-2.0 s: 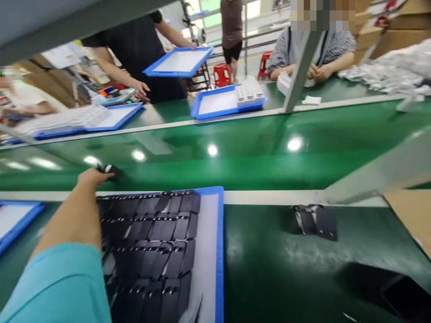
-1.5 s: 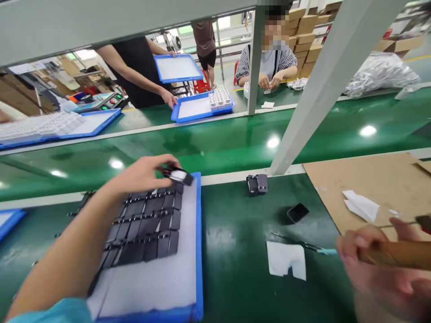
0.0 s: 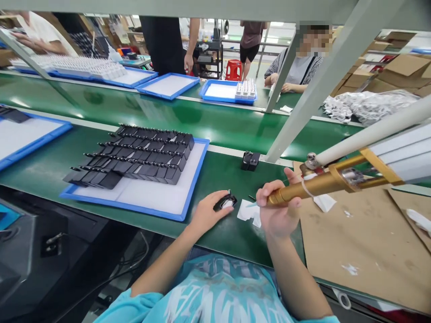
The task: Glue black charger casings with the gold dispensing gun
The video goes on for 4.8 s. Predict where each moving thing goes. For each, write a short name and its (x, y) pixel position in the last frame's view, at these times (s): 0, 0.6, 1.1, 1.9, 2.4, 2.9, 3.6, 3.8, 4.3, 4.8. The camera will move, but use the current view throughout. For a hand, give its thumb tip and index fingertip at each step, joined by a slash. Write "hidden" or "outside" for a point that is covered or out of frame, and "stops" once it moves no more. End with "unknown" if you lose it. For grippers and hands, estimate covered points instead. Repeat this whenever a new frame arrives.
gold dispensing gun: (345, 178) (328, 173) (324, 177) (320, 178) (336, 182) (333, 184) (336, 186) (336, 186) (338, 185) (341, 184)
left hand: (231, 205)/(229, 194) (231, 212)/(230, 199) (230, 212)/(229, 198) (231, 213)/(230, 198) (221, 210)/(213, 189) (218, 197)/(219, 184) (216, 194)/(217, 189) (217, 200)/(218, 188) (222, 202)/(220, 180) (225, 194)/(232, 187)
right hand: (300, 197)/(288, 171) (294, 193)/(277, 173) (296, 195)/(278, 170) (295, 199)/(275, 170) (319, 198)/(301, 173) (319, 199)/(301, 174) (319, 200)/(303, 177) stops

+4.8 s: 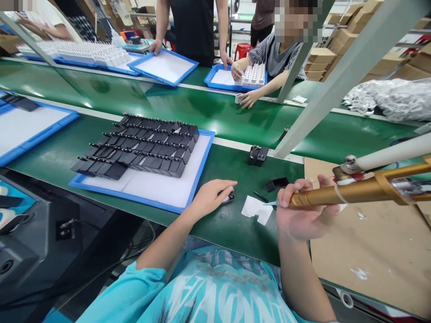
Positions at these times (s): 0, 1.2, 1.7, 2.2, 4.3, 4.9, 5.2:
gold dispensing gun: (367, 188) (368, 190) (333, 198) hidden hidden (360, 191) (357, 187)
black charger casing: (228, 196) (226, 201) (182, 186) (115, 169) (121, 174) stops
black charger casing: (281, 136) (281, 136) (281, 136) (281, 136) (219, 119) (220, 193) (218, 200)
left hand: (230, 190)/(237, 183) (231, 201)/(234, 192) (182, 184)/(178, 170) (127, 172)/(120, 158) (224, 119)/(222, 110) (225, 203)/(228, 180) (214, 191)/(219, 186)

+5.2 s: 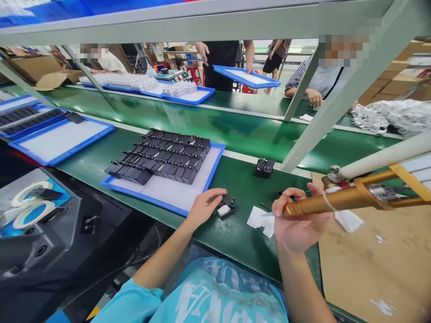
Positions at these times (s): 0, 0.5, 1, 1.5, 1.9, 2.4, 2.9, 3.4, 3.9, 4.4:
gold dispensing gun: (354, 196) (333, 185) (337, 187) (331, 188) (330, 189) (336, 185) (343, 188) (346, 188) stops
black charger casing: (225, 208) (227, 211) (230, 215) (232, 214) (238, 214) (228, 210) (230, 205) (227, 210) (230, 211) (219, 205)
left hand: (222, 198)/(227, 195) (231, 217)/(229, 204) (235, 221)/(233, 208) (239, 220)/(237, 205) (246, 220)/(244, 205) (232, 216)/(232, 203) (231, 206)/(238, 199) (234, 210)/(241, 202) (235, 215)/(238, 207) (217, 192)/(224, 192)
right hand: (334, 214)/(309, 186) (304, 204)/(283, 177) (307, 206)/(281, 189) (302, 207)/(280, 179) (298, 208)/(272, 192) (308, 202)/(285, 176) (319, 204)/(297, 179) (321, 205)/(299, 180) (322, 205)/(298, 182) (324, 204)/(305, 180)

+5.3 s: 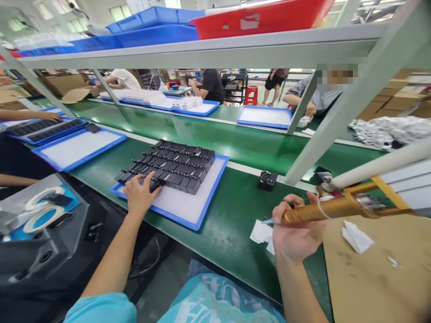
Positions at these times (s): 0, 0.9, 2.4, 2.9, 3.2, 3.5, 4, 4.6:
gold dispensing gun: (347, 204) (330, 208) hidden hidden hidden (342, 203) (354, 208) (341, 201)
black charger casing: (321, 176) hidden hidden hidden (228, 222) (230, 215) (232, 214) (235, 220)
right hand: (329, 221)/(307, 194) (330, 222)/(288, 210) unknown

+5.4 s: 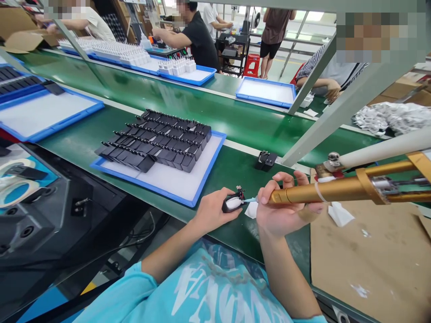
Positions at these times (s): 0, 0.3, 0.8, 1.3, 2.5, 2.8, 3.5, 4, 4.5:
gold dispensing gun: (357, 186) (354, 186) (357, 187) (373, 190) (390, 160) stops
black charger casing: (232, 203) (234, 202) (241, 202) (230, 196) (243, 201) (245, 203) stops
black tweezers: (265, 199) (265, 199) (265, 199) (265, 199) (300, 219) (269, 217) (269, 218) (270, 215) (273, 216)
left hand: (240, 209)/(235, 196) (242, 208)/(237, 194) (249, 209)/(246, 195) (234, 203)/(234, 190) (247, 206)/(248, 193) (246, 208)/(250, 197) (246, 208)/(252, 198) (246, 209)/(252, 199) (247, 211)/(252, 200)
right hand: (324, 202)/(295, 174) (319, 200)/(293, 173) (317, 201)/(288, 178) (342, 206)/(320, 180) (285, 223)/(291, 215) (255, 219)/(259, 213) (256, 221)/(258, 217) (257, 220)/(259, 215) (258, 221)/(261, 218)

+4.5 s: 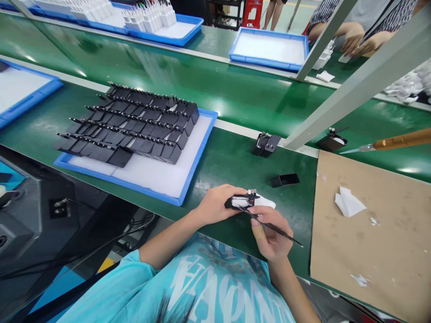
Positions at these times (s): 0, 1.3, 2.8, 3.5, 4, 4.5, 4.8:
gold dispensing gun: (407, 140) (407, 140) (407, 140) (407, 140) (407, 140) (422, 157) outside
black charger casing: (240, 202) (232, 194) (228, 196) (219, 189) (177, 183) (115, 157) (116, 164)
black charger casing: (331, 142) (331, 142) (250, 150) (247, 154) stops
black tweezers: (271, 226) (299, 216) (309, 232) stops
left hand: (241, 207)/(247, 194) (240, 194)/(243, 187) (237, 198)/(244, 193) (219, 175)/(228, 170) (181, 177)/(180, 161) (133, 157)/(123, 142) (209, 163)/(201, 134)
right hand: (254, 222)/(257, 221) (293, 214)/(300, 194) (235, 142)/(243, 139) unknown

